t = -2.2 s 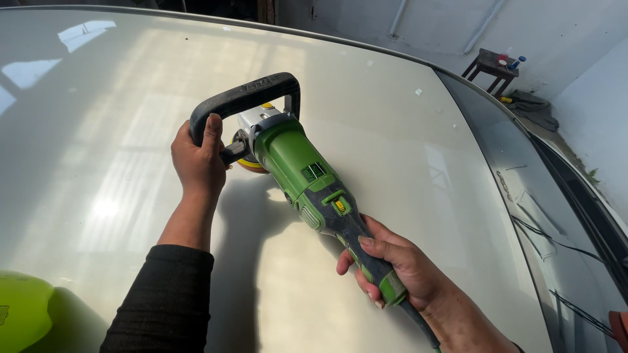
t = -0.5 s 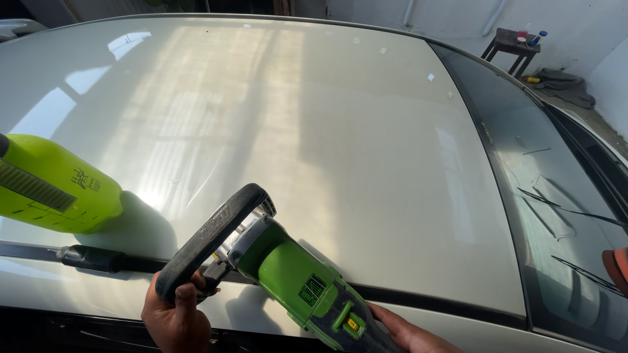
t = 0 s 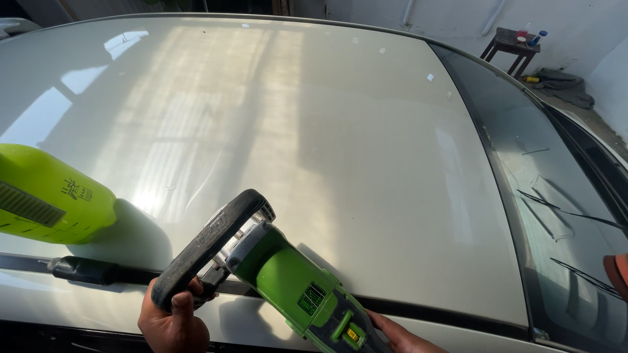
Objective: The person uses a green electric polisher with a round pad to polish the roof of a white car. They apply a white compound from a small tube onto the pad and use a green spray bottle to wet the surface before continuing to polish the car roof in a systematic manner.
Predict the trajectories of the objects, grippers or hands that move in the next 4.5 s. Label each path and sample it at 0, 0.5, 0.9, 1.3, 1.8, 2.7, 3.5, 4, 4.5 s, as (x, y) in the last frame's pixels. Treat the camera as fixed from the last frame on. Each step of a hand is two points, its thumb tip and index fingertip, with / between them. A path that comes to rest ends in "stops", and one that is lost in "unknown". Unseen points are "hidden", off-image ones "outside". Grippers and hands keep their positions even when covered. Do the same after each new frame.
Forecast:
green electric polisher: (289, 284) (304, 208) (305, 149) (328, 116) (343, 160) (330, 290) (329, 231) (343, 147) (366, 144)
left hand: (178, 291)/(193, 283) (223, 185)/(229, 192) (240, 115)/(243, 132) (275, 78)/(272, 99) (289, 118)/(287, 136) (241, 290)/(240, 279) (258, 200)/(259, 205) (288, 107)/(285, 124) (317, 102)/(312, 118)
right hand: outside/(357, 306) (380, 284)/(363, 251) (361, 209)/(344, 196) (383, 174)/(365, 168) (403, 228)/(380, 216) unknown

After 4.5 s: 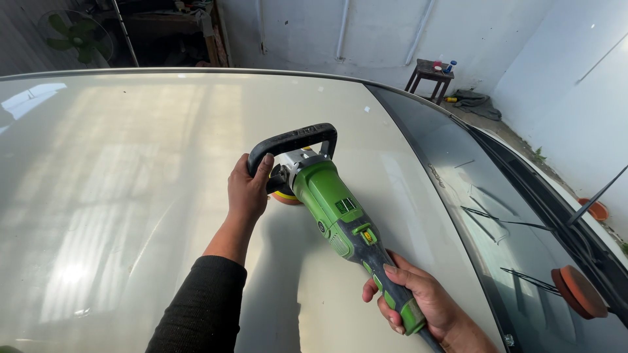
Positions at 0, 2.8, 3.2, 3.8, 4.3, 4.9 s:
green electric polisher: (327, 197) (339, 261) (334, 195) (306, 173) (217, 174) (242, 183)
left hand: (269, 157)/(265, 172) (277, 229)/(275, 241) (279, 153)/(275, 169) (254, 131)/(251, 149) (136, 139)/(146, 157) (167, 149)/(174, 165)
right hand: (389, 269)/(366, 255) (400, 339)/(389, 306) (393, 270)/(367, 254) (357, 240)/(339, 232) (271, 237)/(257, 232) (297, 251)/(282, 242)

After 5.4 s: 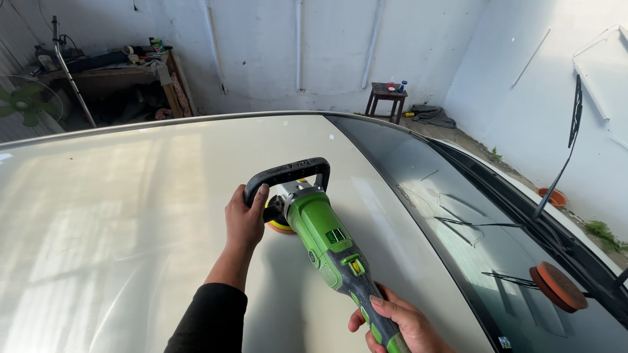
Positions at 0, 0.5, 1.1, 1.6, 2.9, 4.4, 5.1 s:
green electric polisher: (318, 227) (247, 247) (193, 271) (307, 246) (194, 287) (270, 287) outside
left hand: (263, 188)/(259, 203) (172, 214)/(179, 226) (93, 253)/(110, 263) (242, 209)/(241, 223) (93, 270)/(109, 276) (190, 258)/(191, 270) outside
right hand: (376, 303)/(353, 287) (306, 327)/(287, 304) (269, 351)/(249, 328) (369, 329)/(345, 303) outside/(251, 348) outside/(322, 345) outside

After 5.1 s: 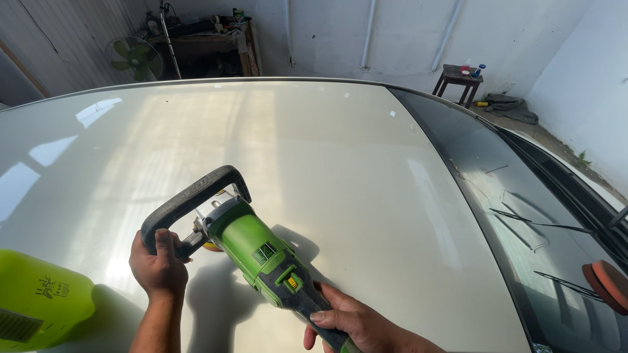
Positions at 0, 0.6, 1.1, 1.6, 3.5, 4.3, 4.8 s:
green electric polisher: (249, 243) (362, 247) (366, 262) (261, 274) (299, 336) outside outside
left hand: (160, 227)/(172, 232) (299, 209)/(297, 218) (304, 224)/(300, 229) (170, 261)/(177, 264) (201, 342)/(205, 337) outside (354, 342)/(344, 332)
right hand: (318, 314)/(295, 287) (431, 339)/(402, 309) outside/(417, 320) outside/(313, 317) outside outside unknown

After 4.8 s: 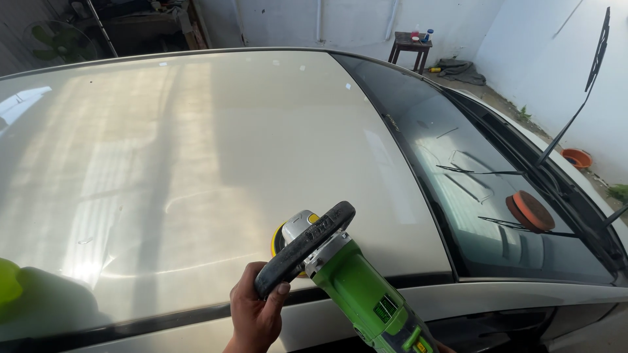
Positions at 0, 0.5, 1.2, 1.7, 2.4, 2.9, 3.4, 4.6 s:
green electric polisher: (357, 286) (273, 297) (210, 294) (330, 252) (287, 243) (228, 269) (270, 283) (228, 307)
left hand: (286, 282)/(280, 277) (170, 328)/(173, 314) (93, 322)/(104, 314) (257, 233)/(252, 233) (208, 235)/(206, 235) (125, 287)/(124, 283) (154, 298)/(150, 295) (196, 345)/(175, 324)

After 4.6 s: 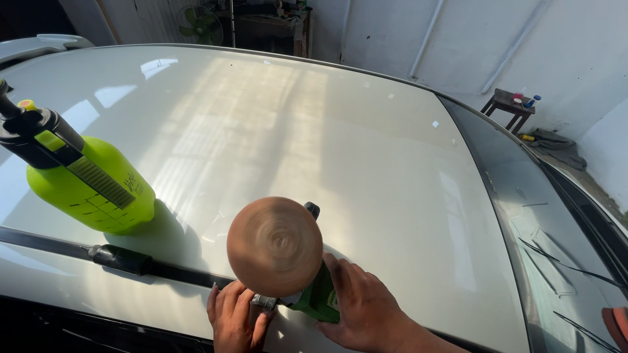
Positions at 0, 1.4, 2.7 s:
right hand: (322, 324)/(318, 258) (299, 230)/(299, 190) (336, 229)/(329, 207)

